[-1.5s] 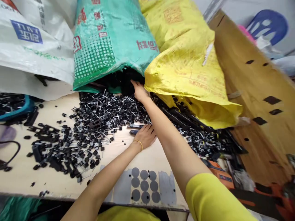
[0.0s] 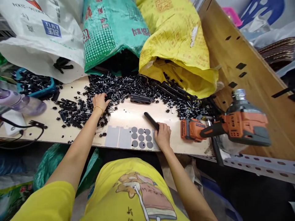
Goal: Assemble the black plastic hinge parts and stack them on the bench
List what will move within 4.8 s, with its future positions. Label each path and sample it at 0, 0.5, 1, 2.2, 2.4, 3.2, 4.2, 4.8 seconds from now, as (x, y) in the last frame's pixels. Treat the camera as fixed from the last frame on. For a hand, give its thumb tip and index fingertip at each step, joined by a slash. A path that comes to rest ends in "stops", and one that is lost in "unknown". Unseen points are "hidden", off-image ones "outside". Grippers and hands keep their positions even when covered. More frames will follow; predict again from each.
long black plastic hinge housing: (152, 121) (149, 118) (150, 126) (147, 130) (146, 130) (147, 128) (150, 131) (149, 129)
short black ball-end link: hidden (136, 124) (138, 128) (142, 129) (142, 128) (142, 126) (141, 124) (139, 123)
left hand: (110, 99)/(107, 97) (136, 127)/(136, 123) (141, 130)/(137, 127) (143, 128)/(144, 124) (144, 129)/(147, 126) (145, 125)/(148, 121) (143, 123)/(146, 119) (141, 123)/(143, 115)
right hand: (158, 131)/(157, 124) (150, 122)/(151, 119) (149, 129)/(151, 120) (148, 135)/(145, 124) (148, 135)/(145, 123) (149, 132)/(146, 120) (188, 90)/(186, 89) (188, 88)/(188, 85)

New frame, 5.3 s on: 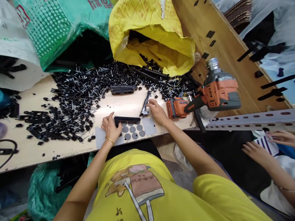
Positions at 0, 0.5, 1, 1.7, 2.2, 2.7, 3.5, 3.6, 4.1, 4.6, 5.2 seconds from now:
long black plastic hinge housing: (127, 119) (127, 117) (130, 126) (134, 130) (137, 130) (130, 122) (129, 121) (128, 120) (128, 120) (122, 119) (121, 119)
short black ball-end link: (117, 125) (124, 135) (136, 151) (141, 155) (140, 156) (120, 140) (115, 137) (115, 136) (117, 134) (115, 130) (115, 130)
black forked hinge arm: (146, 104) (144, 97) (144, 103) (146, 108) (154, 112) (151, 116) (146, 117) (145, 117) (146, 117) (142, 119) (143, 118)
metal screw with black knob: hidden hidden hidden hidden hidden hidden hidden hidden (155, 96) (138, 114) (133, 114)
small black knob fastener: hidden hidden hidden hidden hidden hidden hidden hidden hidden (97, 107) (106, 117)
left hand: (118, 123)/(113, 113) (128, 121)/(126, 117) (134, 130)/(132, 127) (135, 134)/(135, 130) (135, 135)/(134, 131) (127, 126)/(128, 122) (127, 123)/(130, 118) (128, 122)/(130, 117) (129, 122)/(133, 113) (99, 110)/(100, 108) (109, 119)/(107, 117)
right hand: (153, 109)/(147, 107) (139, 102)/(140, 106) (137, 110)/(134, 117) (138, 115)/(136, 122) (143, 119)/(144, 123) (141, 121)/(140, 124) (135, 123)/(132, 117) (135, 122)/(132, 115) (158, 99)/(156, 96) (142, 115)/(135, 115) (134, 116)/(131, 114)

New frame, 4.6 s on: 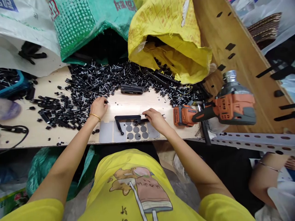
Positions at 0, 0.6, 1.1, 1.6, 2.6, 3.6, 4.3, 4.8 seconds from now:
long black plastic hinge housing: (128, 117) (127, 117) (128, 117) (128, 117) (127, 117) (139, 124) (137, 132) (138, 124)
short black ball-end link: (119, 127) (119, 127) (119, 126) (119, 127) (118, 127) (138, 150) (136, 155) (133, 138)
black forked hinge arm: (147, 120) (149, 119) (150, 121) (151, 122) (149, 121) (155, 103) (160, 106) (161, 104)
metal screw with black knob: (144, 115) (140, 114) (138, 117) (141, 117) (139, 116) hidden hidden hidden
small black knob fastener: (106, 102) (113, 112) (116, 116) (116, 116) (115, 116) hidden hidden hidden
left hand: (107, 105)/(107, 103) (116, 115)/(114, 113) (118, 118)/(117, 116) (117, 118)/(119, 115) (117, 119)/(118, 116) (143, 129)/(140, 128) (133, 118)/(140, 132) (145, 149)/(141, 118)
right hand: (148, 116)/(141, 115) (140, 115)/(137, 114) (140, 119)/(137, 115) (142, 124)/(140, 114) (142, 123)/(139, 114) (152, 103)/(143, 109) (151, 111)/(143, 117) (155, 106)/(146, 113)

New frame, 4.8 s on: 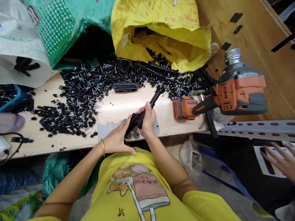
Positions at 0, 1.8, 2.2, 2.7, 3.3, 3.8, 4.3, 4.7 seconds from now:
long black plastic hinge housing: (131, 125) (127, 116) (121, 98) (124, 98) stops
black forked hinge arm: (153, 101) (135, 111) (127, 95) stops
short black ball-end link: hidden hidden hidden hidden (103, 112) (106, 120) (105, 118) (104, 116)
long black plastic hinge housing: hidden hidden hidden hidden hidden hidden (81, 74) (99, 83)
left hand: (139, 151)/(135, 117) (136, 120)/(130, 107) (139, 103)/(136, 95) (85, 95)/(83, 92) (79, 78)/(76, 73) (85, 81)/(78, 73) (78, 68)/(82, 75) (102, 88)/(99, 82)

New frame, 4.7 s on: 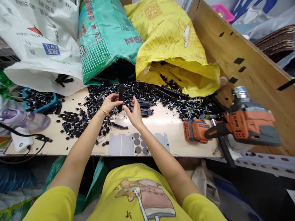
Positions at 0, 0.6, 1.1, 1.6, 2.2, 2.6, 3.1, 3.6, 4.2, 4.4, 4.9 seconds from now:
short black ball-end link: (119, 126) (119, 126) (133, 126) (134, 126) (142, 132) (144, 132) (145, 132) (145, 132) (145, 131) (145, 131) (143, 129)
long black plastic hinge housing: (121, 98) (130, 100) (167, 136) (164, 135) (151, 135) (152, 136) (151, 135) (151, 136) (150, 137) (150, 137) (152, 139)
left hand: (123, 102)/(120, 96) (120, 117)/(118, 116) (133, 134)/(135, 130) (128, 125)/(131, 122) (143, 137)/(143, 130) (144, 135)/(145, 130) (146, 134)/(146, 129) (145, 134)/(145, 130) (147, 135)/(149, 131) (146, 132)/(148, 128) (142, 132)/(145, 127)
right hand: (125, 106)/(132, 97) (129, 99)/(134, 94) (164, 132)/(162, 129) (161, 133)/(160, 133) (152, 138)/(151, 128) (154, 140)/(151, 129) (153, 141)/(150, 128) (152, 141)/(149, 128) (151, 142)/(147, 128) (152, 142)/(148, 127) (154, 129)/(152, 122)

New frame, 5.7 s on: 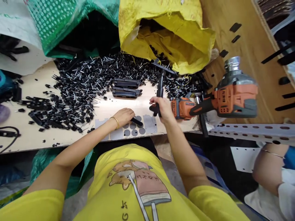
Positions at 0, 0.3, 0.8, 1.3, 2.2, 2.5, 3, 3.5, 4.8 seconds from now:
short black ball-end link: (133, 135) (134, 145) (132, 150) (130, 159) (122, 132) (120, 130) (118, 131) (120, 124) (124, 125)
long black plastic hinge housing: (136, 121) (133, 121) (131, 125) (133, 132) (131, 115) (129, 113) (131, 116) (135, 113) (133, 114)
black forked hinge arm: (159, 92) (155, 105) (145, 107) (144, 114) (150, 106) (146, 107) (147, 109) (148, 113) (155, 112)
left hand: (130, 121)/(132, 118) (133, 124)/(132, 120) (131, 130)/(131, 125) (131, 138)/(130, 132) (128, 118)/(130, 115) (128, 118)/(131, 108) (131, 118)/(132, 113) (136, 115)/(139, 110) (123, 113)/(122, 112)
right hand: (155, 96)/(153, 100) (151, 107)/(143, 110) (141, 108)/(139, 118) (140, 114)/(139, 122) (142, 110)/(143, 116) (146, 116)/(147, 113) (137, 119)/(135, 114) (147, 102)/(146, 100) (146, 113)/(145, 113)

